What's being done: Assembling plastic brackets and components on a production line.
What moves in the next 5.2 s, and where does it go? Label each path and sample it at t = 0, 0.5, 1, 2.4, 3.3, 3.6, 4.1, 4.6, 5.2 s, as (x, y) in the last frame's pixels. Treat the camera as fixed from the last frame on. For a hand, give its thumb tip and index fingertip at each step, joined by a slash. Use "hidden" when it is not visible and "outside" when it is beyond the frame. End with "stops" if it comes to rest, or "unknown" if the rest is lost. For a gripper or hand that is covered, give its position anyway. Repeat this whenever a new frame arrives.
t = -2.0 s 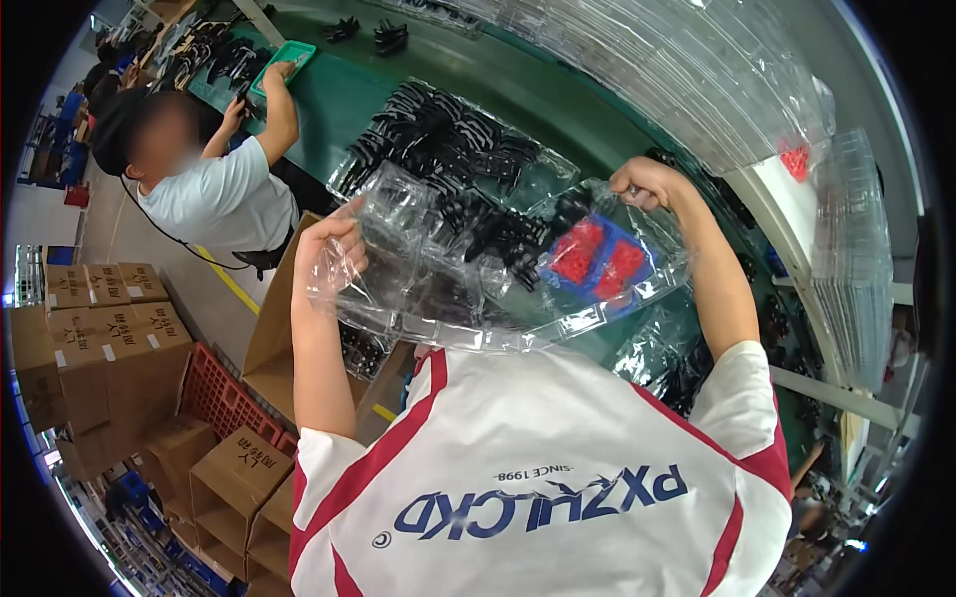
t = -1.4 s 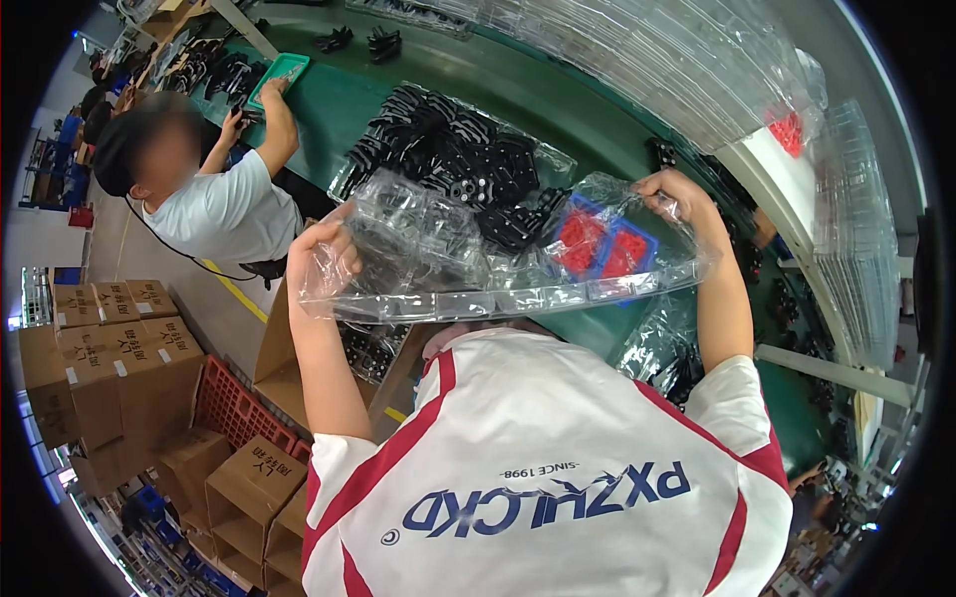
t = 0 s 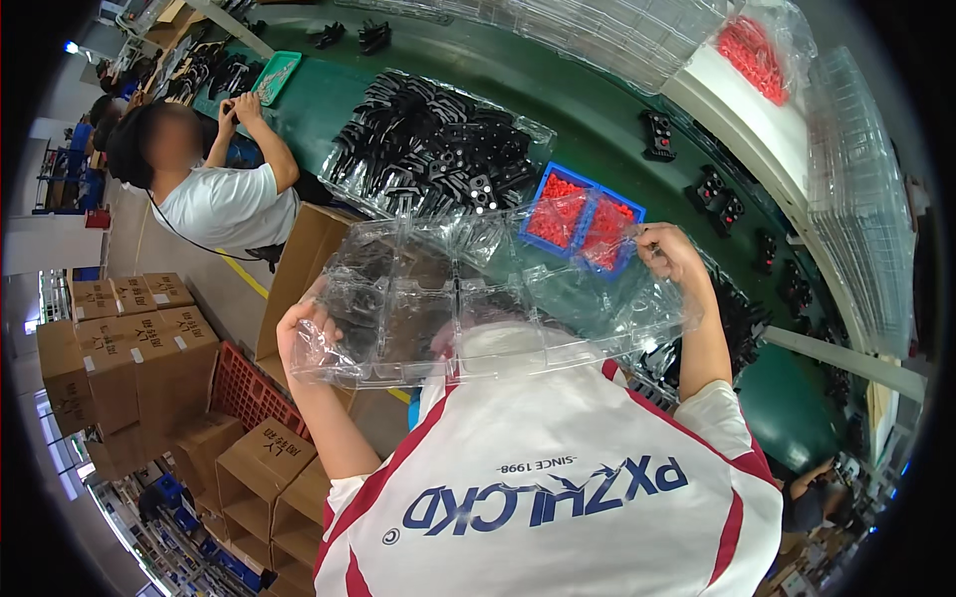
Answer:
clear tray with large compartments: (478, 298) (370, 278) (453, 82) outside outside stops
clear tray with narrow compartments: hidden hidden hidden hidden (626, 418) (626, 418) (626, 418) (620, 398) (625, 415)
batch of flat black plates: hidden hidden hidden hidden hidden hidden (665, 421) (647, 382) (657, 395)
black tweezers: hidden hidden (766, 46) (847, 167) hidden hidden hidden hidden hidden
left hand: (307, 305)/(325, 275) (250, 412)/(224, 378) (200, 339)/(167, 289) outside (534, 261)/(546, 244) (546, 303)/(556, 293) (587, 330)/(563, 324) (549, 354)/(519, 345) (606, 400)/(596, 398)
right hand: (642, 238)/(639, 237) (529, 211)/(523, 165) (734, 48)/outside (827, 134)/(825, 115) (555, 297)/(555, 294) (555, 291)/(558, 287) (606, 404)/(607, 399) (567, 428)/(561, 429) (576, 455)/(572, 455)

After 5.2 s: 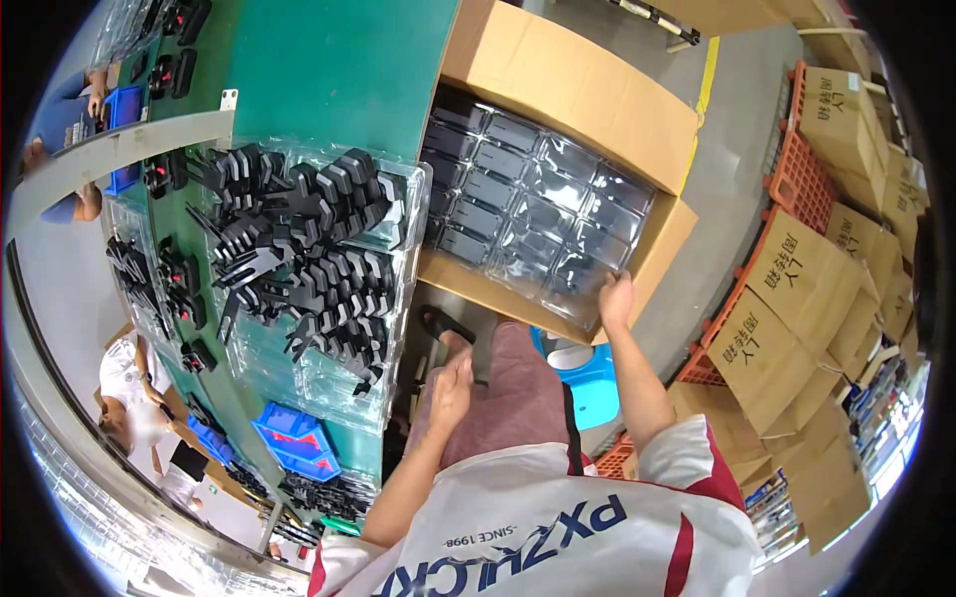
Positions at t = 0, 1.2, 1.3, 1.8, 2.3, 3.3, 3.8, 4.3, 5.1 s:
clear tray with narrow compartments: (530, 209) (588, 244) (611, 257) (575, 352) (376, 446) (346, 468) (350, 493) (357, 487) (360, 492)
batch of flat black plates: (471, 179) (550, 212) (558, 228) (502, 330) (339, 401) (298, 394) (269, 394) (267, 379) (289, 363)
left hand: (465, 359)/(472, 356) (481, 227)/(481, 233) (502, 250)/(499, 253) (381, 406)/(394, 404) (275, 462)/(282, 449) (260, 487)/(262, 461) (259, 500)/(261, 475) (258, 504)/(259, 482) (267, 504)/(268, 482)
right hand: (610, 276)/(613, 275) (698, 349)/(698, 341) (721, 362)/(721, 356) (789, 400)/(794, 376) (611, 464)/(620, 412) (560, 478)/(540, 423) (574, 511)/(542, 470) (616, 477)/(587, 441) (607, 499)/(585, 462)

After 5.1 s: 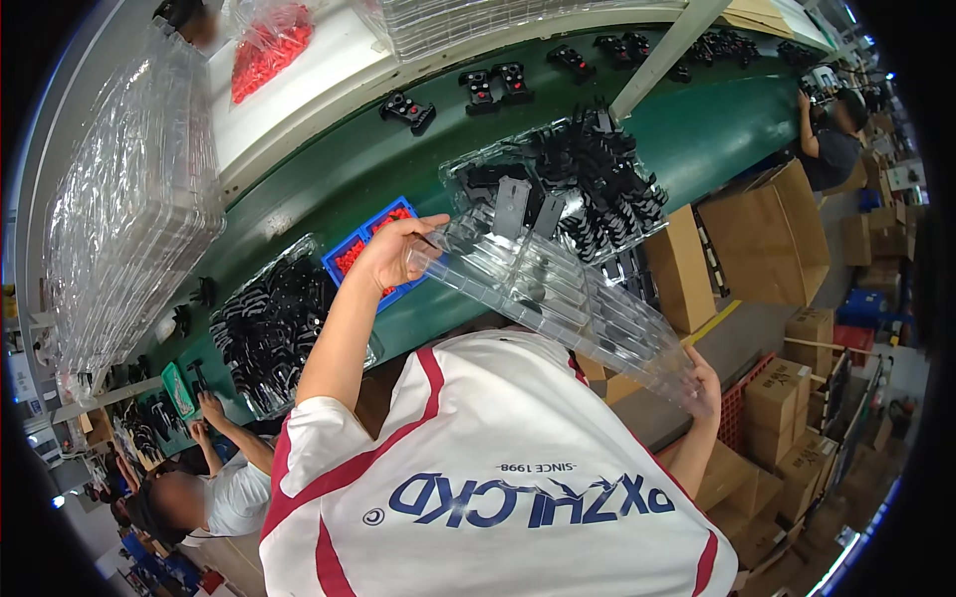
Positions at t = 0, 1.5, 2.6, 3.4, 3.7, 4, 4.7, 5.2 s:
clear tray with narrow compartments: (560, 296) outside outside stops
black bracket base: hidden hidden hidden hidden hidden (294, 331) (288, 372) (312, 355)
black tweezers: (427, 240) outside hidden hidden hidden hidden hidden hidden
left hand: (425, 232)/(447, 225) outside (429, 276)/(452, 288) (364, 361)/(358, 343) (333, 371)/(330, 362) (293, 328)/(286, 333) (273, 381)/(278, 370) (298, 357)/(305, 341)
right hand: (690, 377)/(686, 350) outside outside (372, 275)/(369, 266) (380, 266)/(386, 261) (378, 262)/(385, 259) (387, 272)/(389, 263) (360, 263)/(357, 259)

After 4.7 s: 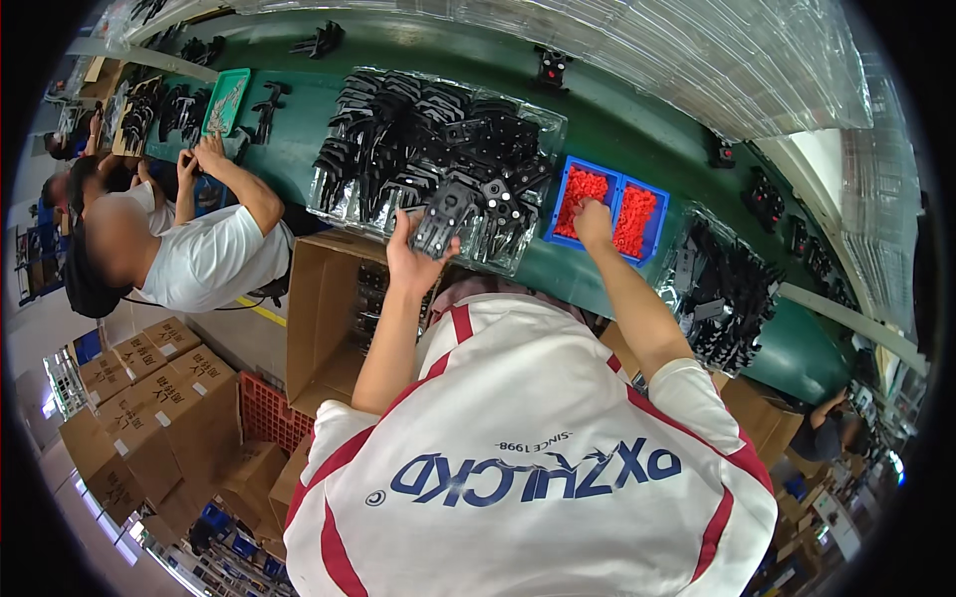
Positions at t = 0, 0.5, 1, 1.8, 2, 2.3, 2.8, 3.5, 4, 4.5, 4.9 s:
black bracket base: (442, 218) (502, 235) (533, 239) (551, 253) (545, 257) (536, 272) (539, 242) (447, 256) (397, 312) (493, 267) (590, 293)
small red button: hidden hidden (556, 217) (560, 233) (554, 237) (540, 250) (542, 222) (441, 236) (387, 295) hidden hidden
small round red insert: hidden hidden hidden hidden hidden hidden (543, 247) hidden hidden (493, 261) (594, 288)
black T-shaped clamp arm: (414, 224) (414, 224) (414, 224) (414, 224) (414, 224) (414, 224) (414, 224) (414, 224) (416, 224) (498, 208) (619, 250)
left hand: (413, 210)/(431, 204) (485, 223)/(506, 214) (521, 232)/(540, 213) (541, 247)/(559, 225) (535, 251)/(555, 227) (527, 268)/(549, 237) (538, 240)/(550, 213) (445, 257)/(446, 220) (391, 312)/(387, 277) (468, 240)/(499, 224) (593, 263)/(615, 257)
right hand: (578, 212)/(584, 206) (602, 201)/(597, 192) (571, 209)/(556, 205) (611, 213)/(606, 209) (630, 201)/(629, 193) (625, 196)/(625, 192) (554, 257)/(552, 249) (469, 243)/(456, 235) (432, 210)/(434, 199) (533, 212)/(533, 196) (650, 255)/(657, 237)

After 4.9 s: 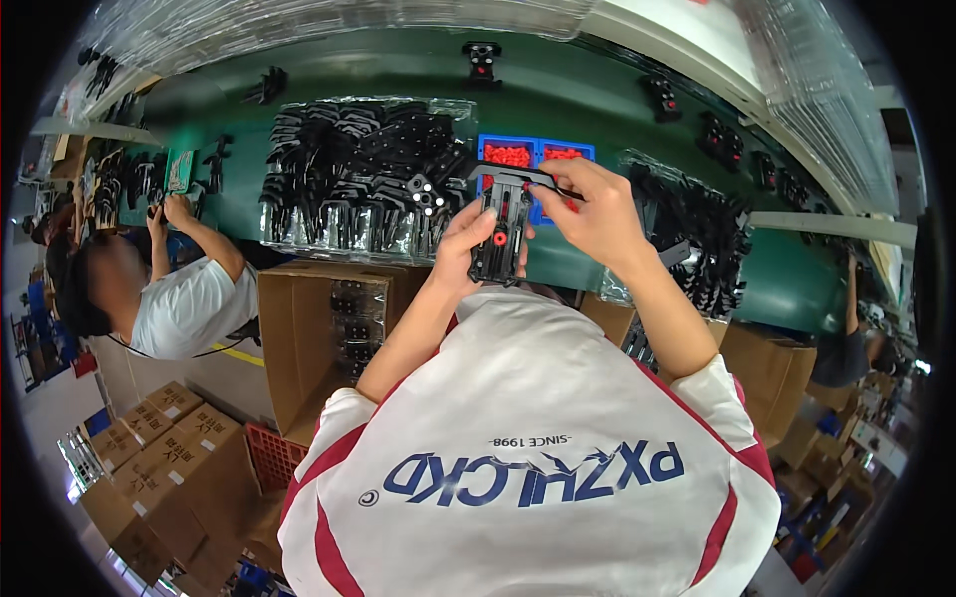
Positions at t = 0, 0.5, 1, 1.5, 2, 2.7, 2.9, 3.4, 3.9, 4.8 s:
black bracket base: (497, 245) (540, 253) (547, 228) (543, 225) (533, 212) (537, 224) (543, 231) (544, 236) (552, 239) (536, 237)
small round red insert: (500, 239) (543, 248) hidden hidden hidden hidden hidden hidden hidden hidden
black T-shaped clamp arm: (508, 191) (548, 206) (544, 173) (540, 173) (512, 162) (526, 170) (540, 176) (543, 181) (554, 181) (545, 189)
black tweezers: hidden hidden (631, 256) (614, 266) (589, 285) (617, 275) (601, 278) (605, 278) (606, 286) hidden
left hand: (488, 212)/(516, 204) (546, 228)/(560, 211) (555, 220)/(557, 184) (551, 218)/(547, 183) (534, 201)/(517, 168) (541, 214)/(536, 174) (549, 221)/(548, 184) (544, 226)/(549, 190) (555, 228)/(563, 195) (541, 230)/(543, 201)
right hand: (545, 188)/(546, 168) (654, 195)/(638, 209) (660, 240)/(614, 256) (601, 263)/(587, 258) (579, 271)/(570, 257) (602, 264)/(582, 262) (586, 268)/(566, 268) (590, 271)/(570, 275) (594, 280)/(576, 285) (658, 252)/(650, 229)

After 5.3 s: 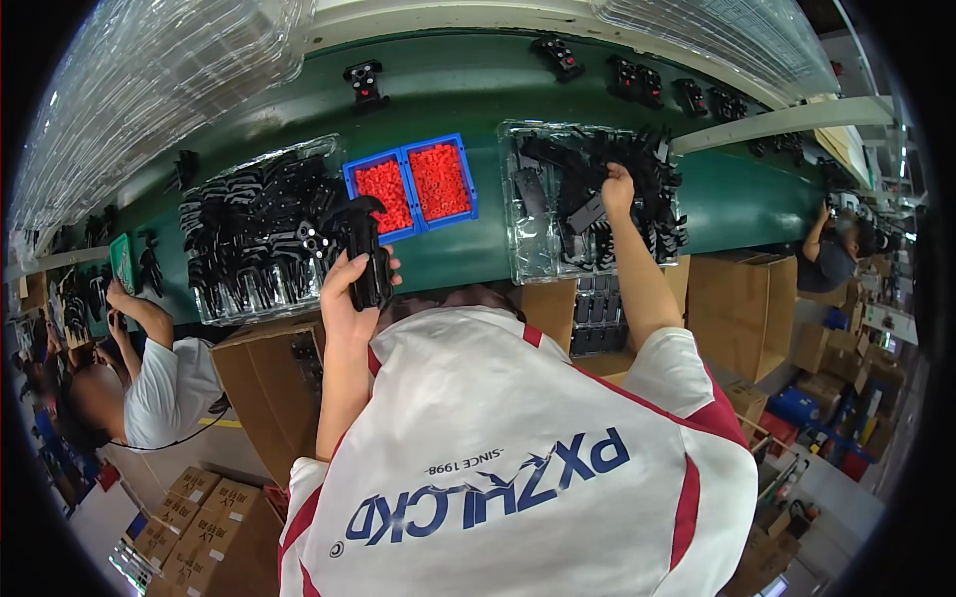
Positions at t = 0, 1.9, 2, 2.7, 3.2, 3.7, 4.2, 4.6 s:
black bracket base: (367, 272) (410, 237) (412, 235) (406, 244) (408, 257) (399, 266) (383, 279) (403, 272)
small round red insert: hidden (406, 230) (408, 229) (404, 239) (406, 250) (395, 260) (382, 275) (402, 266)
black T-shaped clamp arm: (357, 221) (381, 199) (383, 197) (383, 205) (387, 213) (373, 225) (361, 242) (386, 232)
black T-shaped clamp arm: (615, 161) (463, 242) (447, 252) (425, 279) (427, 292) (417, 295) (405, 310) (419, 303)
flat black cover plate: hidden hidden hidden hidden hidden hidden (539, 164) (479, 236)
left hand: (360, 263)/(370, 237) (392, 243)/(387, 212) (394, 242)/(390, 211) (408, 261)/(389, 219) (412, 269)/(394, 225) (387, 270)/(379, 243) (372, 275)/(364, 250) (391, 267)/(381, 243)
right hand: (612, 182)/(608, 168) (488, 266)/(467, 242) (474, 280)/(450, 260) (451, 280)/(436, 264) (450, 302)/(442, 288) (504, 172)/(507, 158) (538, 184)/(545, 181) (477, 238)/(456, 227)

